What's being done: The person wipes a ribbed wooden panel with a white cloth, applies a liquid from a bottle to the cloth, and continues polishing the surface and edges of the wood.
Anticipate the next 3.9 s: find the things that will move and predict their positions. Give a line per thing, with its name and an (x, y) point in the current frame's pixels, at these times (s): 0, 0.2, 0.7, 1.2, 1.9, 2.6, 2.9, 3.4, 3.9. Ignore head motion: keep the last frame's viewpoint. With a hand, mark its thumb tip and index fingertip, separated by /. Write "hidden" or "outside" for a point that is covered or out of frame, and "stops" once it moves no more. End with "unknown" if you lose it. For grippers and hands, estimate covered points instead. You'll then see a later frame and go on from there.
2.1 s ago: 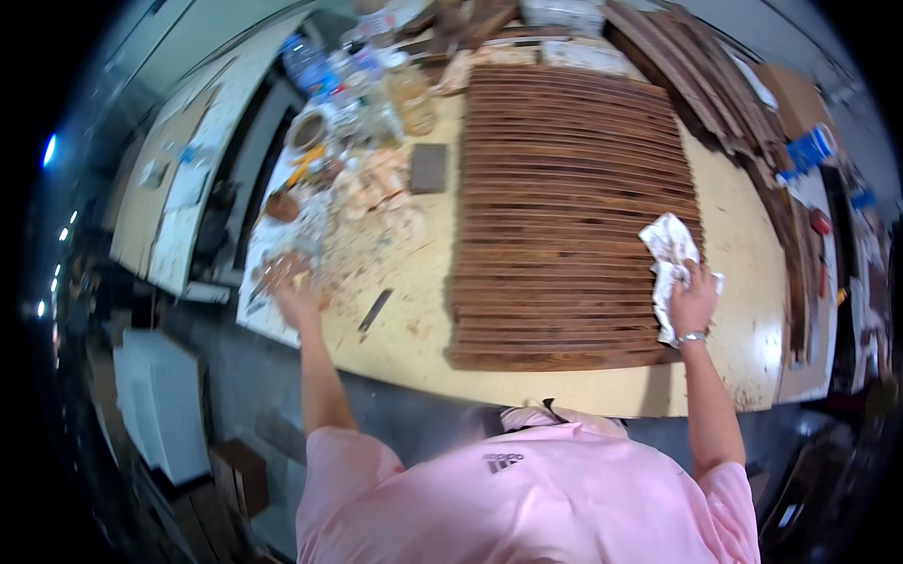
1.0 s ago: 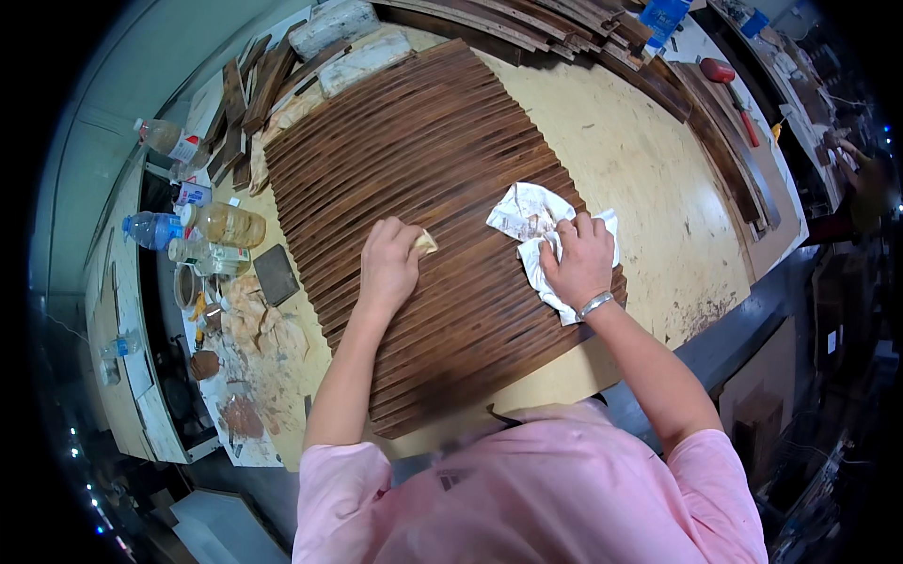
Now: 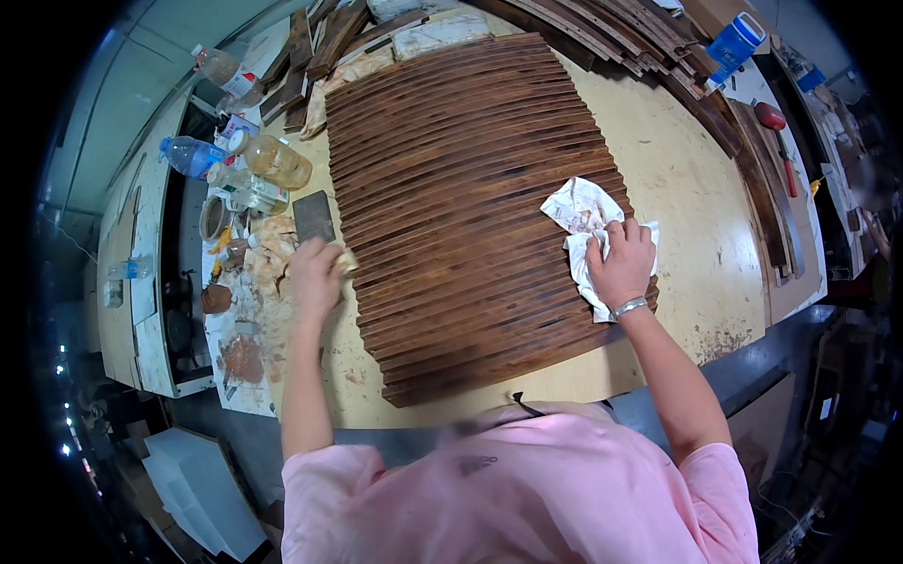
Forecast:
white cloth: (590, 233) (590, 233) (589, 234) (568, 213) (560, 219) (603, 225) (497, 248) (350, 257) (541, 180)
small yellow sponge pad: (346, 261) (359, 255) (493, 168) (467, 179) (561, 159) (262, 348) hidden hidden hidden
left hand: (342, 264)/(339, 256) (359, 260)/(355, 250) (491, 169)/(490, 159) (459, 183)/(460, 174) (550, 154)/(556, 150) (271, 342)/(260, 333) (385, 330)/(349, 271) (322, 265)/(325, 244) (542, 193)/(537, 149)
right hand: (595, 241)/(609, 231) (593, 241)/(607, 229) (593, 244)/(604, 234) (592, 252)/(598, 240) (594, 256)/(597, 255) (611, 245)/(620, 225) (509, 232)/(526, 216) (570, 193)/(592, 166) (572, 193)/(589, 168)

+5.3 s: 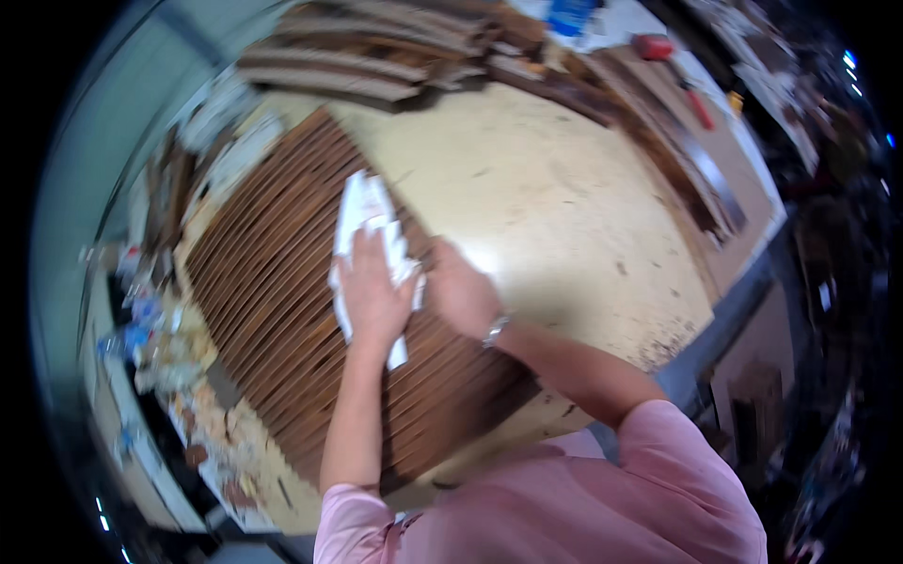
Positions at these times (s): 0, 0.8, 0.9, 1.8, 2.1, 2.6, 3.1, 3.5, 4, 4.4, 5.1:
white cloth: (370, 254) (334, 291) (265, 356) (336, 225) (298, 261) (272, 295) (338, 211) (319, 224) (306, 229) (282, 241) (314, 212)
left hand: (410, 274)/(372, 232) (366, 299)/(332, 265) (285, 358)/(251, 343) (369, 218)/(357, 189) (322, 265)/(319, 240) (293, 295)/(282, 274) (383, 181)/(374, 158) (348, 194)/(349, 173) (328, 199)/(340, 180) (306, 209)/(307, 199) (342, 178)/(344, 168)
right hand: (435, 276)/(437, 249) (450, 264)/(457, 229) (447, 266)/(455, 231) (408, 220)/(415, 200) (413, 217)/(418, 197) (412, 219)/(418, 198) (385, 176)/(395, 169) (376, 179)/(387, 179) (375, 178)/(386, 178) (378, 179)/(390, 178) (385, 172)/(398, 168)

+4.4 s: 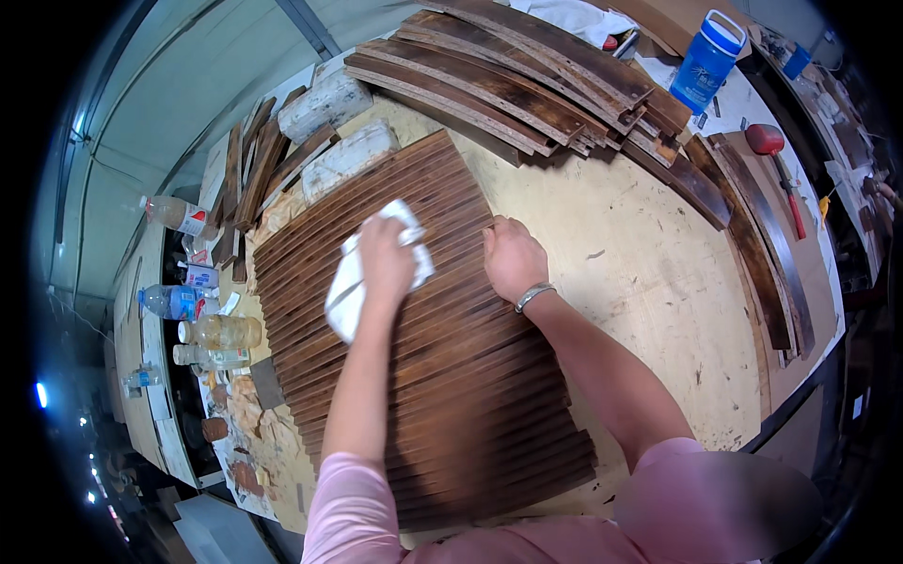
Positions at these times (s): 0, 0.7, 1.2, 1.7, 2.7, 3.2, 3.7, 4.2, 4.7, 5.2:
white cloth: (370, 268) (410, 247) (294, 314) (258, 350) (387, 211) (302, 266) (253, 286) (260, 290) (267, 279) (267, 282)
left hand: (402, 242)/(406, 231) (448, 221)/(453, 211) (314, 276)/(314, 266) (262, 324)/(255, 317) (425, 183)/(411, 159) (326, 236)/(312, 215) (269, 257)/(262, 242) (263, 263)/(260, 248) (283, 258)/(277, 247) (277, 254)/(270, 247)
right hand: (486, 232)/(498, 232) (496, 226)/(507, 222) (475, 209)/(489, 169) (456, 210)/(467, 166) (462, 210)/(461, 174) (428, 165)/(432, 138) (435, 154)/(432, 133) (441, 151)/(438, 131) (444, 150)/(441, 130) (449, 150)/(444, 129)

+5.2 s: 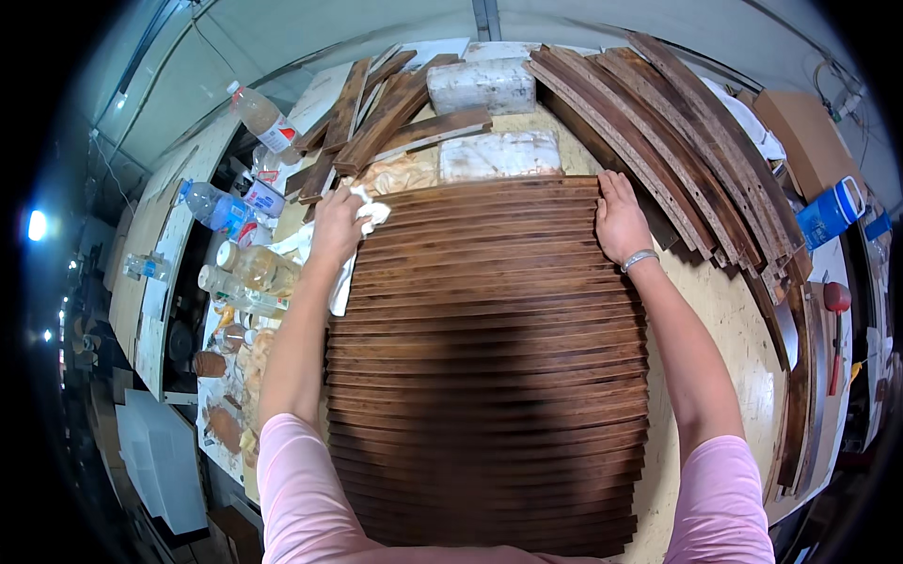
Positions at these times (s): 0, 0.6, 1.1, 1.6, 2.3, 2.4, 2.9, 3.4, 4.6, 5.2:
white cloth: (346, 243) (366, 241) (384, 241) (327, 264) (480, 231) (510, 223) (360, 255) (463, 305) (566, 282) (568, 282)
small yellow sponge pad: (248, 440) (248, 440) (248, 440) (248, 440) (248, 440) (248, 440) (248, 440) (248, 440) (339, 241) (348, 217)
left hand: (370, 217)/(365, 206) (411, 220)/(408, 208) (431, 217)/(433, 211) (342, 232)/(337, 223) (545, 227)/(542, 213) (569, 225)/(564, 209) (363, 247)/(356, 232) (333, 397)/(333, 389) (342, 246)/(343, 230) (346, 226)/(353, 217)
right hand: (603, 199)/(604, 175) (596, 197)/(599, 175) (598, 198)/(601, 175) (598, 196)/(600, 174) (598, 197)/(598, 175) (602, 197)/(601, 175) (597, 197)/(596, 172) (473, 326)/(468, 291) (580, 301)/(572, 281) (577, 303)/(569, 282)

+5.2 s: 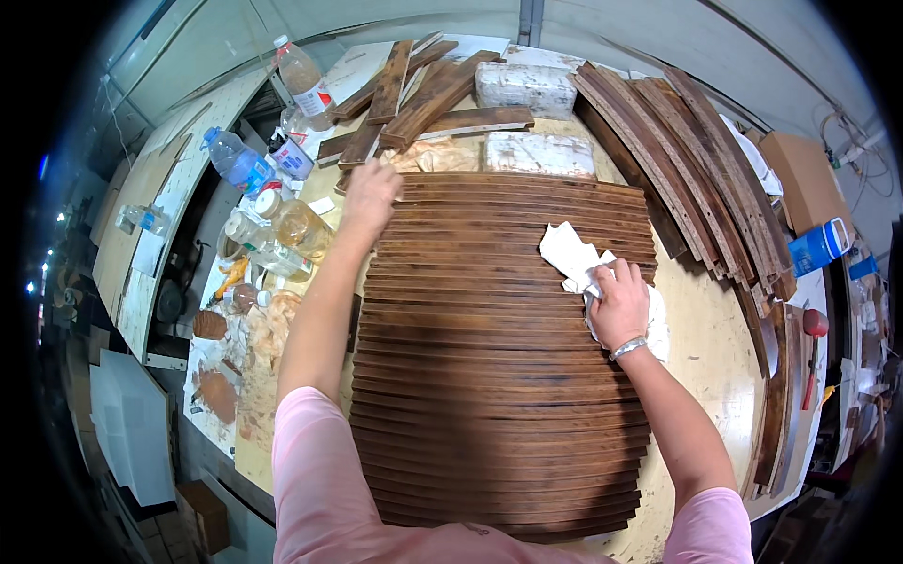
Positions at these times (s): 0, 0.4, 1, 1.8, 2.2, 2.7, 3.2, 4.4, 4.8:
white cloth: (593, 275) (590, 277) (534, 289) (585, 251) (378, 244) (536, 273) (605, 203) (545, 244) (657, 293)
small yellow sponge pad: (394, 186) (354, 256) (249, 411) stops
left hand: (387, 195)/(397, 188) (349, 256)/(350, 243) (430, 346)/(408, 285) (600, 231)/(590, 204) (381, 199)/(369, 196) (467, 196)/(445, 167) (465, 199)/(444, 171) (466, 197)/(446, 169) (505, 196)/(484, 171)
right hand: (598, 295)/(594, 275) (599, 292)/(595, 274) (530, 273)/(528, 265) (602, 228)/(620, 197) (596, 226)/(617, 195) (521, 294)/(520, 263) (602, 200)/(601, 185) (547, 284)/(546, 255) (668, 275)/(659, 262)

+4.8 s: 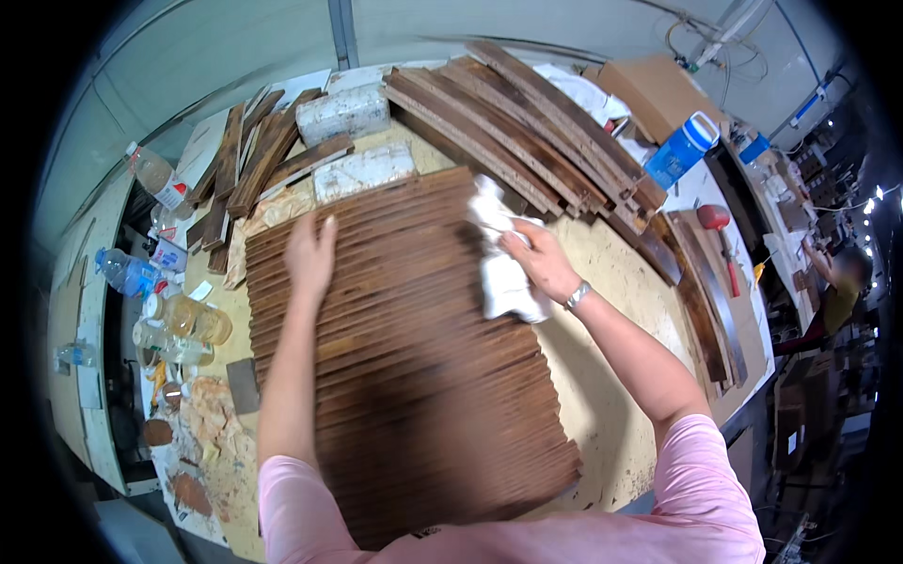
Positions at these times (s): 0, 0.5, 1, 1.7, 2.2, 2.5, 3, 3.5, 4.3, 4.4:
white cloth: (505, 257) (354, 330) (460, 357) (479, 372) (303, 482) (376, 482) (375, 497) (488, 451) (441, 545) (463, 542)
left hand: (337, 224)/(318, 208) (360, 350)/(372, 333) (441, 385)/(443, 363) (497, 406)/(492, 384) (321, 470)/(302, 448) (368, 519)/(361, 502) (373, 538)/(368, 524) (518, 488)/(526, 468) (440, 552)/(435, 529) (471, 535)/(459, 508)
right hand: (506, 236)/(499, 227) (473, 298)/(485, 252) (472, 294)/(484, 250) (533, 504)/(518, 444) (527, 499)/(516, 443) (531, 496)/(515, 446) (536, 491)/(519, 442) (540, 484)/(566, 419) (536, 483)/(559, 421) (537, 483)/(558, 420)

